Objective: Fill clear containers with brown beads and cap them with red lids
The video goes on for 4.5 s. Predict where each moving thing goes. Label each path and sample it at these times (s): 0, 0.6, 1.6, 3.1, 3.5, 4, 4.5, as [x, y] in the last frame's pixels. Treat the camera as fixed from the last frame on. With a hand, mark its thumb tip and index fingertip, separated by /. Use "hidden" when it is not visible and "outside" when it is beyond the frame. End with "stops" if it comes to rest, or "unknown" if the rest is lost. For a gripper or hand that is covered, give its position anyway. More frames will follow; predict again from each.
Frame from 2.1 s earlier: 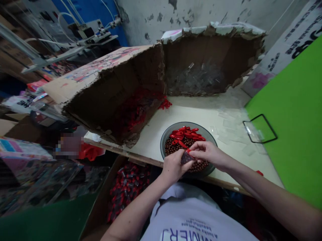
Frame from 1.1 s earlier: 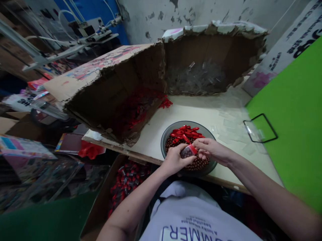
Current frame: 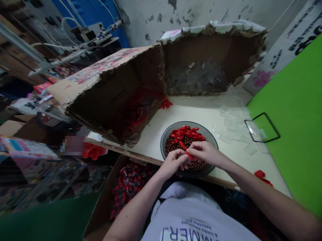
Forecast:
clear plastic container: [185, 159] [189, 159] [192, 156] hidden hidden hidden hidden
red flip lid: [189, 155] [193, 155] [196, 152] hidden hidden hidden hidden
clear plastic container: hidden hidden hidden [215, 128] [213, 130] [189, 148] [182, 152]
left hand: [190, 154]/[188, 158] [192, 153]/[192, 158] [193, 153]/[197, 152] [147, 160]/[144, 153] [173, 148]/[176, 142] stops
right hand: [186, 148]/[189, 153] [182, 137]/[181, 140] [204, 137]/[195, 141] [217, 129]/[213, 126] [215, 133]/[214, 128] [192, 149]/[192, 150] [187, 153]/[184, 156]

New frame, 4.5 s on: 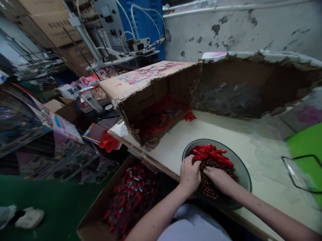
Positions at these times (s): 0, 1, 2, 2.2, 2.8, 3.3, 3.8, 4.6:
clear plastic container: [204, 171] [225, 163] [204, 164] [206, 162] [223, 172] [228, 172] stops
red flip lid: hidden hidden [215, 154] [227, 157] [232, 179] [234, 168] [235, 170] [236, 171]
left hand: [197, 167]/[202, 161] [231, 172]/[228, 157] [208, 166]/[206, 162] [210, 164]/[209, 160] [226, 172]/[225, 167] [233, 175]/[231, 170] [234, 174]/[234, 170] [235, 175]/[234, 173]
right hand: [210, 175]/[205, 176] [236, 167]/[228, 163] [216, 152]/[214, 151] [227, 156]/[221, 152] [227, 170]/[219, 171] [240, 173]/[234, 163] [239, 180]/[241, 165] [240, 182]/[242, 166]

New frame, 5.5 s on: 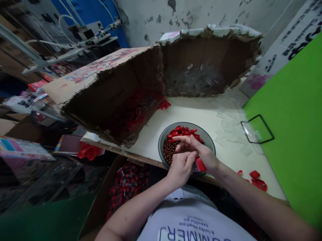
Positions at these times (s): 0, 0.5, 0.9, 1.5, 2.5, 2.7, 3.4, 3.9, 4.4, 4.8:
clear plastic container: [195, 167] [167, 162] hidden hidden hidden hidden hidden hidden hidden hidden
red flip lid: [201, 165] [170, 158] hidden hidden hidden hidden hidden hidden hidden hidden
clear plastic container: hidden hidden [220, 139] [207, 143] [183, 151] [184, 147] [186, 144] [184, 145] [183, 144] [169, 142]
left hand: [195, 152]/[195, 167] [163, 150]/[166, 163] [120, 171]/[117, 171] [171, 148]/[173, 141] [168, 150]/[173, 143] [179, 151]/[180, 141] [188, 153]/[187, 142] [186, 153]/[185, 143] [187, 153]/[186, 142] [171, 144]/[171, 142]
right hand: [191, 135]/[174, 139] [212, 134]/[199, 132] [221, 142]/[220, 139] [197, 149]/[193, 151] [183, 154]/[180, 150] [187, 148]/[184, 143] [194, 141]/[191, 136] [195, 144]/[192, 138] [188, 141]/[186, 139] [198, 138]/[197, 139]

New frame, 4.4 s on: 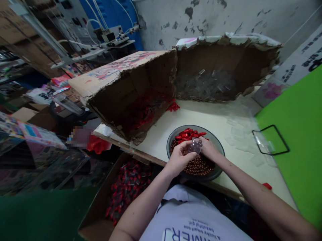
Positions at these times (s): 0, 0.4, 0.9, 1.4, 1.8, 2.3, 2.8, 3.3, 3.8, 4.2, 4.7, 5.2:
clear plastic container: [196, 145] [181, 143] [188, 143] [193, 146] [194, 153] [196, 153] [195, 155] [198, 158] [200, 163] [199, 165] hidden hidden
red flip lid: hidden hidden [203, 143] [206, 149] [207, 137] [202, 147] [198, 147] [202, 149] [207, 160] [205, 163] hidden hidden
left hand: [201, 154]/[199, 144] [183, 144]/[183, 142] [186, 144]/[189, 140] [177, 136]/[195, 141] [197, 150]/[198, 147] [199, 154]/[201, 150] [200, 156]/[201, 154] [202, 153]/[203, 156] [201, 151]/[201, 163] [201, 152]/[200, 164] [121, 172]/[117, 176] [174, 148]/[173, 140]
right hand: [197, 145]/[195, 143] [207, 143]/[207, 143] [203, 144]/[203, 145] [202, 148]/[205, 148] [206, 146]/[202, 139] [203, 152]/[200, 145] [200, 155]/[197, 150] [206, 130]/[195, 136] [192, 136]/[188, 139] [197, 136]/[188, 142] [251, 155]/[258, 154] [247, 152]/[253, 145]

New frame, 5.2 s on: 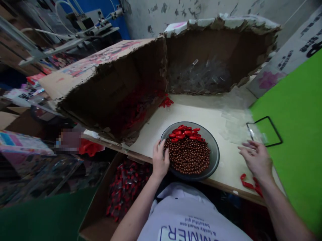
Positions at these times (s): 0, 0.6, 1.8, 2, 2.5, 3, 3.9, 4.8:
clear plastic container: [248, 147] hidden [184, 145] [183, 145] [183, 152] [190, 142] [186, 142] [187, 140]
left hand: [166, 149]/[164, 140] [171, 149]/[174, 141] [182, 151]/[184, 144] [174, 144]/[179, 140] [172, 147]/[175, 141] [181, 147]/[183, 140] [186, 143]/[186, 140] [187, 146]/[186, 136]
right hand: [240, 148]/[246, 139] [190, 151]/[185, 152] [187, 149]/[186, 141] [188, 148]/[186, 143] [186, 154]/[181, 154] [192, 146]/[193, 138] [194, 143]/[189, 135] [196, 141]/[190, 134]

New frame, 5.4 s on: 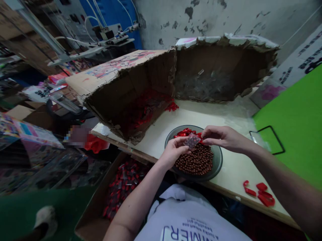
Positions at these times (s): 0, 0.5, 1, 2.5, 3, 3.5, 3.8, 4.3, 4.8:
clear plastic container: [192, 141] [197, 142] [196, 141] [198, 140] [196, 148] [200, 148] [199, 147] stops
red flip lid: hidden hidden hidden hidden [212, 137] [209, 142] [208, 143] [208, 143] [205, 143]
left hand: [192, 147]/[191, 139] [197, 149]/[197, 139] [197, 148]/[197, 139] [199, 147]/[196, 137] [194, 148]/[192, 146] [201, 148]/[199, 145] [201, 145]/[201, 142] [199, 143]/[202, 140] [198, 141]/[201, 140]
right hand: [203, 142]/[202, 141] [206, 136]/[200, 133] [205, 136]/[199, 133] [199, 144]/[198, 141] [213, 138]/[206, 137] [206, 142]/[209, 142] [206, 144]/[204, 138] [208, 146]/[205, 137] [204, 149]/[203, 137]

